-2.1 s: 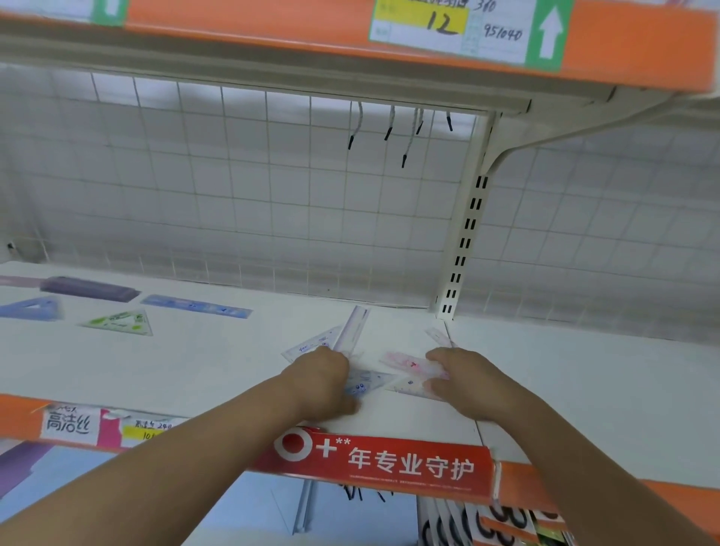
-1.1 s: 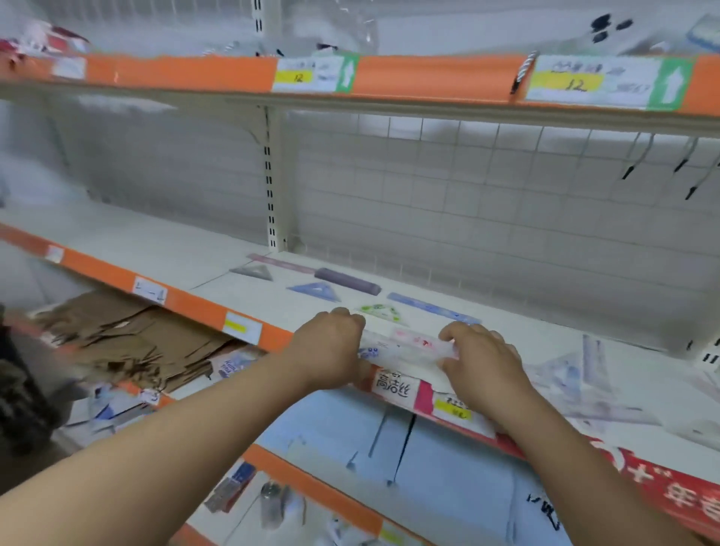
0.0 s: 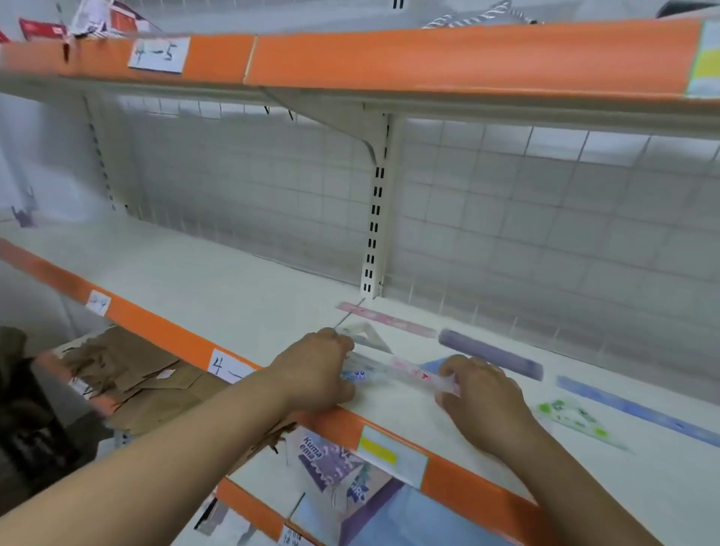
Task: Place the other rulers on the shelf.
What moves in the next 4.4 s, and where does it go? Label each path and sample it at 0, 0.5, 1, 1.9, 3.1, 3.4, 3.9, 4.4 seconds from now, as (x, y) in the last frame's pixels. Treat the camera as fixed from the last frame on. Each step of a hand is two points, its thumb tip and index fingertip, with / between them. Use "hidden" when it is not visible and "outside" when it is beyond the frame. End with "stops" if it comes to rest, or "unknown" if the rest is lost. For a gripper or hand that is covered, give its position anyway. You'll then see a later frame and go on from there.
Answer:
clear set square with blue print: (360, 371) (339, 363) (351, 372) (342, 373) stops
pink translucent ruler: (423, 376) (407, 392) (424, 403) (444, 419) (425, 363) (385, 329) (366, 308) (362, 311)
left hand: (353, 381)/(354, 342) (326, 368)/(349, 340) (338, 380)/(355, 357) (310, 390)/(323, 357) (311, 391)/(320, 361) (312, 388)/(316, 356) (310, 387)/(305, 356) (309, 389)/(306, 356)
right hand: (437, 386)/(436, 364) (431, 407)/(424, 385) (440, 418)/(435, 402) (467, 435)/(467, 426) (428, 382)/(432, 364) (394, 337)/(395, 323) (374, 311)/(378, 300) (373, 313)/(374, 306)

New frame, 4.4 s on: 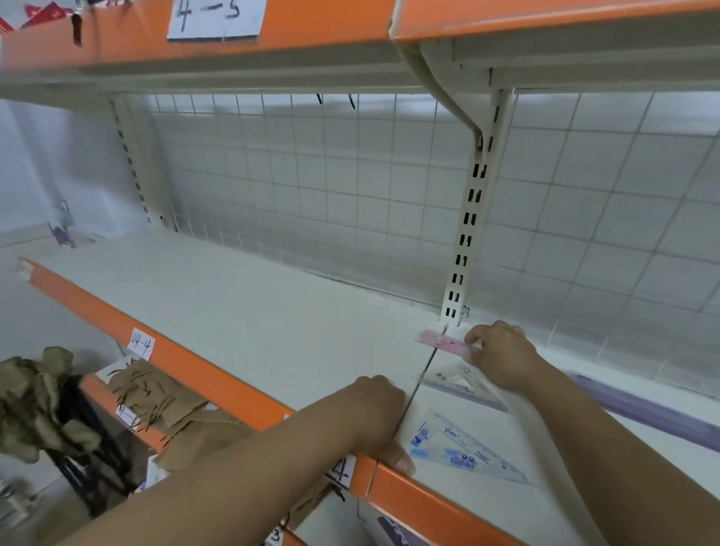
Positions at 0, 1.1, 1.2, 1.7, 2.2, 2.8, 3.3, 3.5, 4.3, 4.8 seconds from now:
clear set square with blue print: (454, 448) (438, 438) (436, 437) (433, 434) (463, 434) (534, 441) (620, 476) (649, 500) outside outside
pink translucent ruler: (448, 343) (483, 354) stops
left hand: (411, 468)/(394, 413) (415, 463)/(401, 398) (417, 464)/(400, 403) (416, 461)/(396, 410) (420, 466)/(411, 404) (451, 483)/(445, 433) (522, 503)/(504, 448) (551, 527)/(538, 461) outside outside
right hand: (466, 348)/(464, 337) (435, 458)/(453, 416) (436, 456)/(453, 423) (447, 447)/(452, 436) (483, 450)/(486, 433) (576, 469)/(562, 445) (678, 514)/(647, 487) (709, 538)/(678, 506) outside outside

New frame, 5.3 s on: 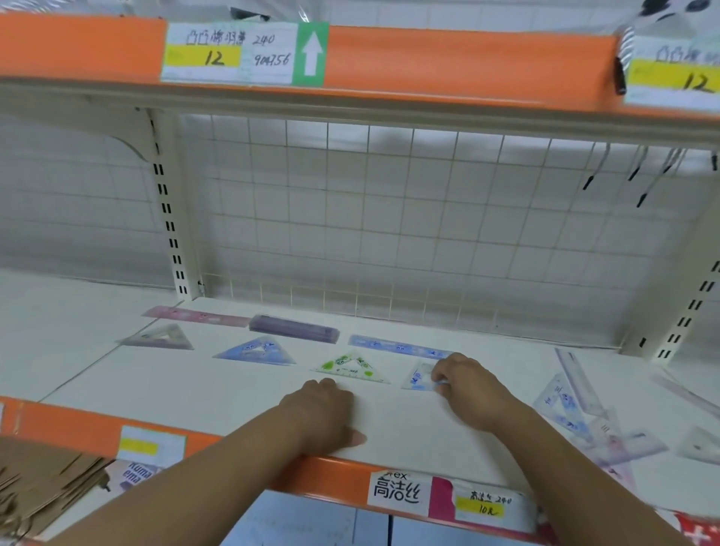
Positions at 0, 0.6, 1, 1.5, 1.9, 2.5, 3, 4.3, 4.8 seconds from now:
clear set square with blue print: (422, 377) (439, 380) stops
pale pink translucent ruler: (690, 394) (690, 394) (690, 394) (690, 394) (690, 394) outside outside (706, 418) (703, 415)
clear grey set square: (701, 447) (701, 447) (701, 447) (701, 447) outside outside outside outside outside
left hand: (363, 433)/(343, 408) (364, 434)/(343, 408) (366, 439)/(357, 408) (438, 459)/(437, 420) (600, 458)/(578, 422) outside/(697, 429) outside/(691, 428) outside/(700, 431) outside/(690, 423)
right hand: (438, 379)/(433, 378) (485, 359)/(470, 354) (532, 399)/(516, 398) (633, 463)/(614, 460) outside outside outside outside outside

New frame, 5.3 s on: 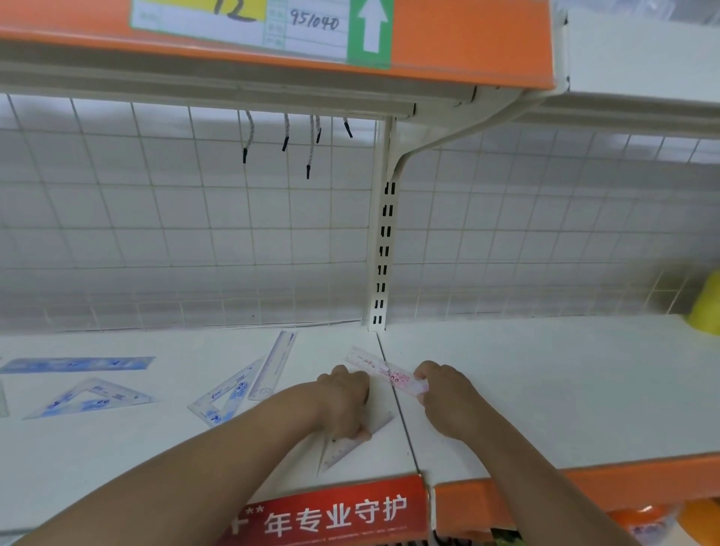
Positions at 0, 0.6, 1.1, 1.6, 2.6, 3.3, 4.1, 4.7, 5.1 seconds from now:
pale pink translucent ruler: (388, 371) (388, 376) (395, 381) (402, 375) (118, 441) outside outside outside outside
clear grey set square: (362, 431) (373, 406) (370, 411) (374, 405) (76, 492) outside outside outside outside
left hand: (369, 429)/(362, 392) (363, 421)/(368, 371) (356, 419)/(364, 379) (351, 405)/(367, 364) (54, 475)/(100, 404) outside outside outside outside
right hand: (422, 391)/(416, 374) (414, 392)/(423, 400) (422, 393)/(425, 384) (431, 384)/(429, 376) (200, 429)/(204, 409) outside outside outside outside

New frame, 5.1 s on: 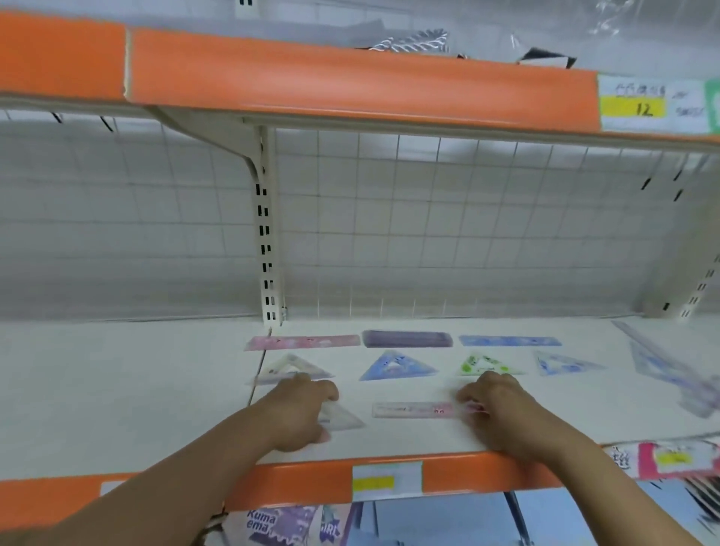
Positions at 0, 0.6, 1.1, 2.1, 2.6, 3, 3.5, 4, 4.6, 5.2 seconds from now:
pale pink translucent ruler: (425, 410) (468, 419) stops
clear grey set square: (339, 418) (323, 419) (303, 426) (308, 418) (305, 421) (305, 421) (299, 412) (289, 410) (269, 375) (270, 374)
left hand: (332, 433)/(340, 390) (295, 449)/(288, 389) (262, 454)/(246, 394) stops
right hand: (464, 410)/(449, 393) (413, 398)/(402, 383) (315, 418)/(309, 409) (307, 427)/(306, 389) (309, 427)/(306, 401) (312, 427)/(318, 389) (311, 409)/(303, 366) (299, 415)/(304, 379) (286, 370)/(286, 355) (303, 368)/(293, 366)

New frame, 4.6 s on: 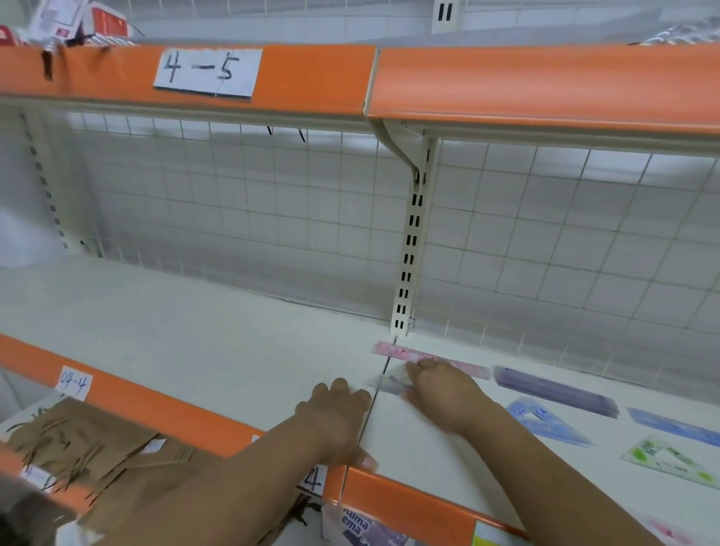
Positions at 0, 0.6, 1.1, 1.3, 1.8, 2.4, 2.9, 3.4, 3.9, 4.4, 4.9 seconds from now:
pale pink translucent ruler: (669, 531) (669, 531) (669, 531) (669, 531) (594, 508) (564, 461) (480, 394) (437, 344) (422, 350) stops
clear grey set square: (393, 384) (393, 383) (413, 385) stops
left hand: (375, 462)/(368, 400) (374, 462)/(369, 400) (395, 457)/(378, 403) (444, 469)/(424, 419) (502, 503)/(482, 439) (483, 495)/(463, 434) (427, 463)/(407, 410) (398, 439)/(373, 395) (385, 440)/(357, 401) stops
right hand: (410, 384)/(410, 369) (426, 387)/(415, 381) (462, 393)/(465, 388) (544, 429)/(536, 434) (622, 511)/(613, 501) (607, 475)/(579, 477) (499, 411)/(499, 420) (444, 360)/(454, 365) (432, 352)/(438, 363) (428, 355)/(435, 365) (424, 360)/(431, 361)

